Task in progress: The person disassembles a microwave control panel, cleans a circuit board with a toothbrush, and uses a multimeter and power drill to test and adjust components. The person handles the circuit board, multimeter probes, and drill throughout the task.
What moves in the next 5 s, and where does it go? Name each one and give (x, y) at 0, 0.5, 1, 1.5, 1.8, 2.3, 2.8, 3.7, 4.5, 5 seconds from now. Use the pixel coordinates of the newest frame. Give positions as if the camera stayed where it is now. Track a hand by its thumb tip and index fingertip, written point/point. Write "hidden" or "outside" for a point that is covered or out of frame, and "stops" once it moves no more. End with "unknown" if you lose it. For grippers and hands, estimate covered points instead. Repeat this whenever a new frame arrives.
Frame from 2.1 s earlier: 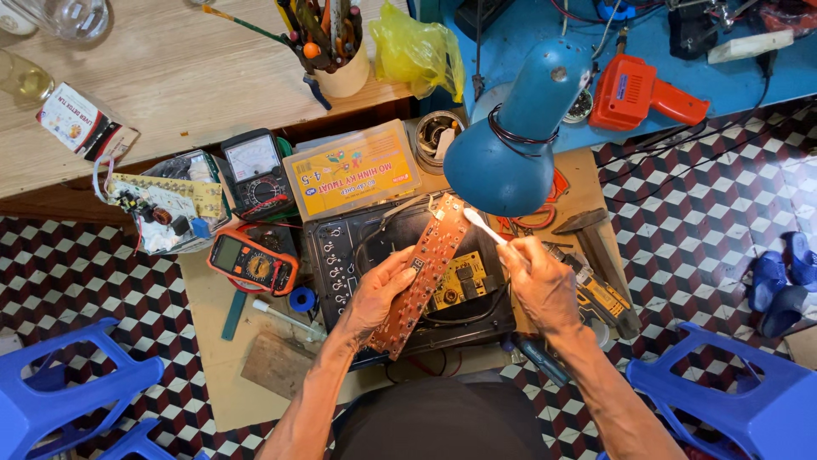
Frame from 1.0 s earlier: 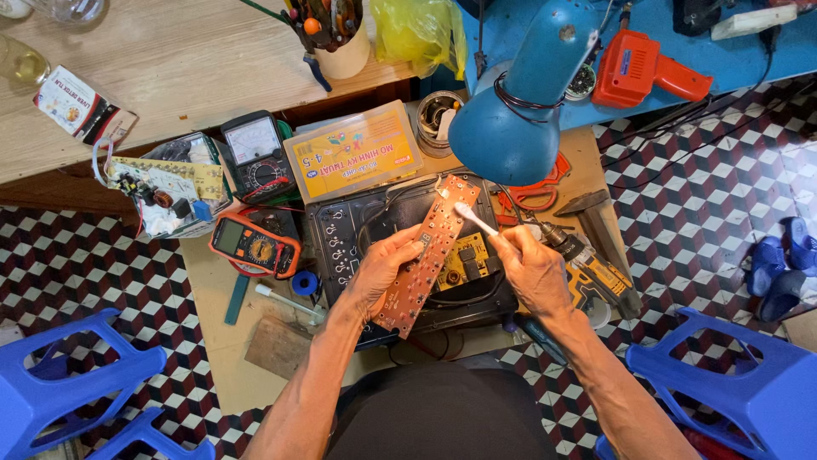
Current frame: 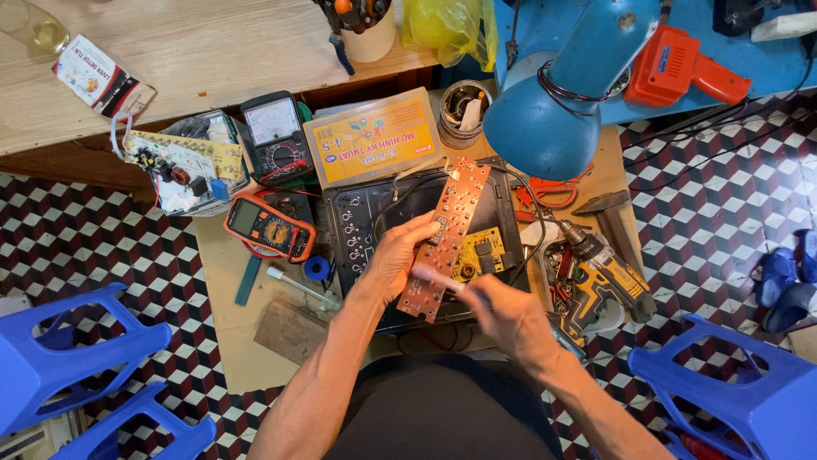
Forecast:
long reddish-brown circuit board: (444, 239) (443, 232) (439, 225) (434, 224) (436, 244) (439, 279) (438, 272) (439, 268) stops
toothbrush: (460, 287) (455, 304) (484, 295) (485, 298) (509, 257) (539, 227) (536, 229) (534, 224) stops
left hand: (433, 227)/(439, 213) (433, 218)/(441, 204) (428, 214)/(435, 199) (425, 213)/(432, 196) (428, 228)/(438, 213) (436, 263)/(449, 251) (434, 262)/(448, 248) (430, 260)/(444, 246) stops
right hand: (466, 296)/(473, 290) (464, 315)/(472, 306) (485, 319)/(489, 309) (487, 319)/(494, 307) (513, 274)/(519, 271) (521, 229)/(512, 238) (518, 233)/(511, 246) (517, 233)/(507, 242) (514, 230)/(504, 240) (508, 234)/(501, 240)

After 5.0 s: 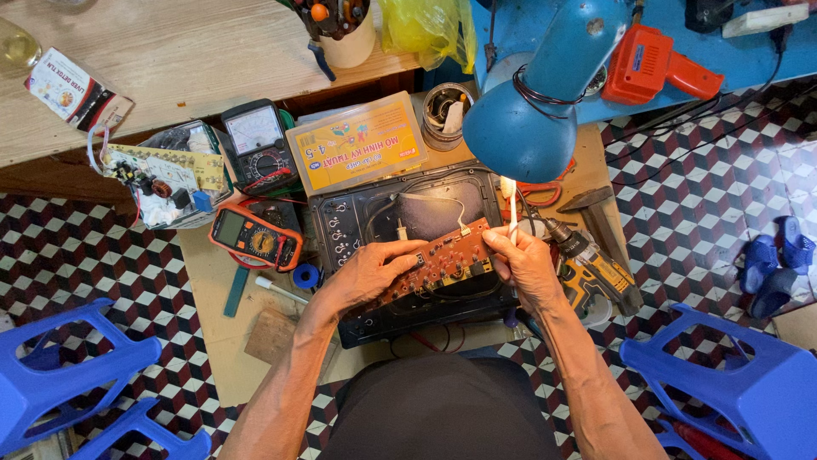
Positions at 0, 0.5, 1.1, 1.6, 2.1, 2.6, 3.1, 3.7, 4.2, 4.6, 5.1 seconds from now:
long reddish-brown circuit board: (420, 268) (421, 268) (420, 269) (421, 267) (419, 275) (419, 278) (422, 275) (436, 253) stops
toothbrush: (513, 225) (515, 225) (513, 223) (514, 222) (513, 222) (515, 220) (524, 223) (542, 220) stops
left hand: (416, 258)/(425, 248) (419, 256)/(429, 246) (415, 257)/(423, 246) (417, 257)/(424, 246) (416, 262)/(426, 251) (415, 261)/(433, 263) (422, 255)/(440, 257) (434, 240)/(453, 239) stops
right hand: (492, 235)/(484, 240) (493, 234)/(486, 242) (494, 234)/(484, 241) (492, 236)/(482, 236) (494, 232)/(486, 246) (503, 220)/(485, 238) (508, 221)/(490, 239) (525, 218)/(522, 238) stops

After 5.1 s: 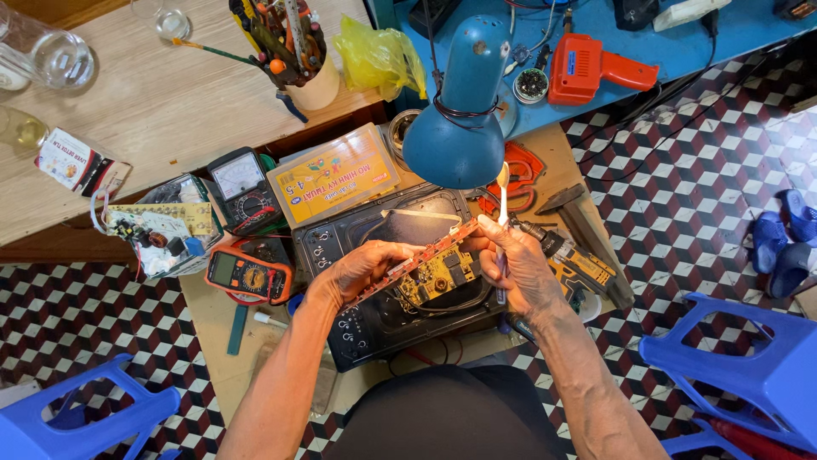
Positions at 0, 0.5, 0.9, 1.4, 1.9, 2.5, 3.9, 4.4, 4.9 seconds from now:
long reddish-brown circuit board: (408, 267) (413, 267) (413, 269) (424, 270) (388, 298) (382, 293) (246, 374) (284, 379) (319, 348)
toothbrush: (503, 220) (502, 224) (497, 229) (500, 229) (464, 249) (470, 255) (448, 303) (428, 312) (446, 312)
left hand: (408, 252)/(427, 249) (409, 257)/(429, 250) (408, 251)/(420, 241) (415, 256)/(421, 241) (424, 307)/(396, 257) (406, 301)/(388, 262) (267, 366)/(221, 354) (311, 367)/(262, 347) (354, 350)/(318, 311)
right hand: (487, 222)/(485, 238) (492, 221)/(483, 235) (473, 243)/(471, 245) (472, 241)/(474, 253) (445, 267)/(447, 274) (459, 268)/(449, 272) (432, 316)/(431, 317) (419, 330)/(418, 327) (432, 323)/(433, 330)

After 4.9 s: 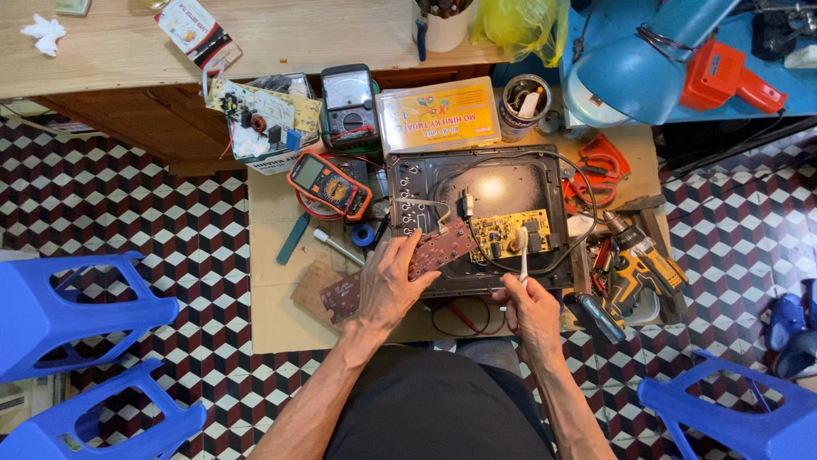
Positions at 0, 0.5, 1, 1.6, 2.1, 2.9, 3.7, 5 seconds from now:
long reddish-brown circuit board: (397, 270) (461, 247) (518, 217) (527, 200) (515, 208) (465, 221) (456, 235) (456, 235)
toothbrush: (523, 270) (563, 252) (614, 237) (616, 208) (607, 211) (545, 184) (507, 161) (447, 133)
orange digital multimeter: (329, 185) (329, 185) (329, 185) (329, 185) (329, 185) (329, 185) (329, 185) (350, 195)
left hand: (436, 277)/(416, 230) (488, 273)/(493, 205) (458, 194)/(439, 179) (486, 182)/(476, 178) (483, 199)/(471, 207) (453, 269)/(424, 215) (353, 222)/(346, 219) (353, 209)/(360, 222)
right hand: (509, 275)/(502, 286) (541, 258)/(531, 256) (592, 242)/(583, 242) (595, 212)/(585, 215) (586, 215)/(576, 220) (527, 197)/(524, 207) (513, 178)/(517, 165) (370, 204)/(373, 198)

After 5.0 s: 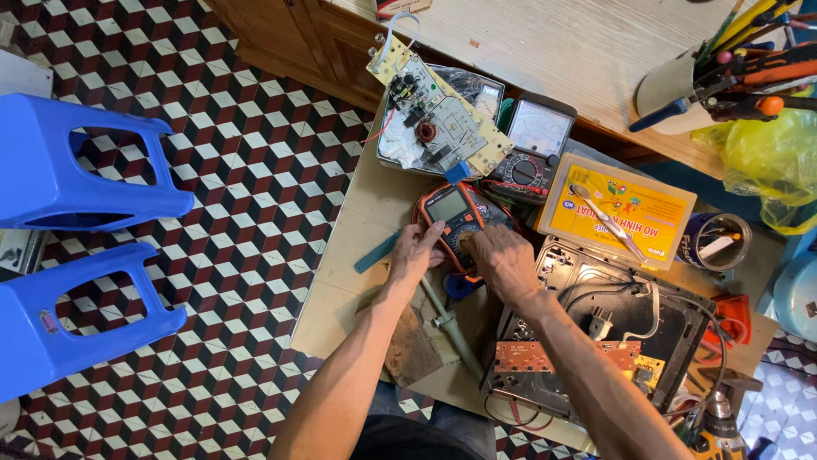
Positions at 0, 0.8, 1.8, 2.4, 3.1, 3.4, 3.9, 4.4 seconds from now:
orange digital multimeter: (460, 230) (460, 229) (459, 234) (461, 235) (440, 231) (470, 225) stops
red and black multimeter probe leads: hidden hidden hidden hidden (475, 294) (474, 311) (448, 353) (456, 382)
left hand: (439, 224)/(430, 229) (452, 249)/(434, 215) (447, 251)/(438, 220) (452, 249)/(438, 214) (443, 283)/(431, 273) (448, 292)/(442, 300) (431, 277)/(431, 299) (440, 338)/(446, 341)
right hand: (471, 245)/(480, 243) (470, 249)/(477, 241) (481, 258)/(468, 248) (484, 264)/(465, 253) (492, 331)/(493, 312) (473, 363)/(474, 350) (470, 402)/(465, 392) (455, 362)/(443, 353)

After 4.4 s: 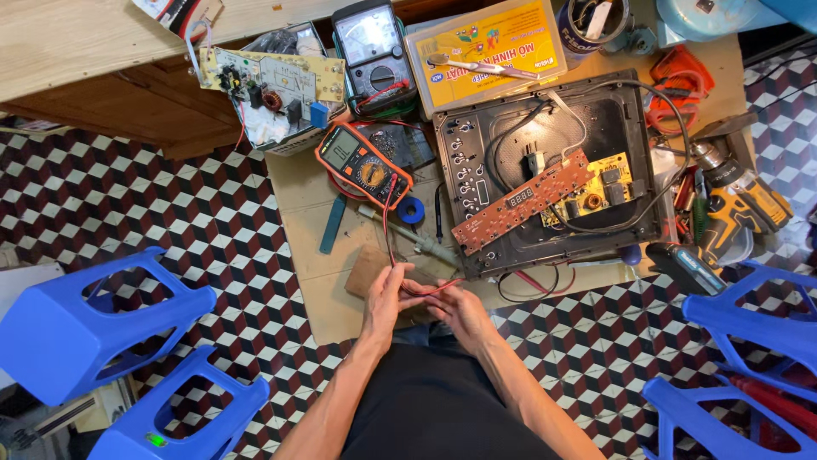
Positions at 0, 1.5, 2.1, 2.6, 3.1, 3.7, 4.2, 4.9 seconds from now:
red and black multimeter probe leads: (419, 291) (378, 254) (393, 258) (730, 200) outside outside outside outside
yellow and black cordless drill: (742, 198) (742, 198) (741, 207) (805, 203) outside outside outside outside
left hand: (396, 267)/(413, 268) (389, 218)/(393, 230) (386, 253)/(377, 246) (674, 195)/(654, 203) (745, 88)/(759, 98) (743, 60)/(758, 65) (769, 54)/(782, 59) outside
right hand: (445, 285)/(434, 284) (509, 329)/(499, 328) (690, 248)/(700, 257) (711, 208)/(692, 213) outside (779, 228)/(769, 231) (786, 210)/(760, 212) (811, 213)/(779, 178)

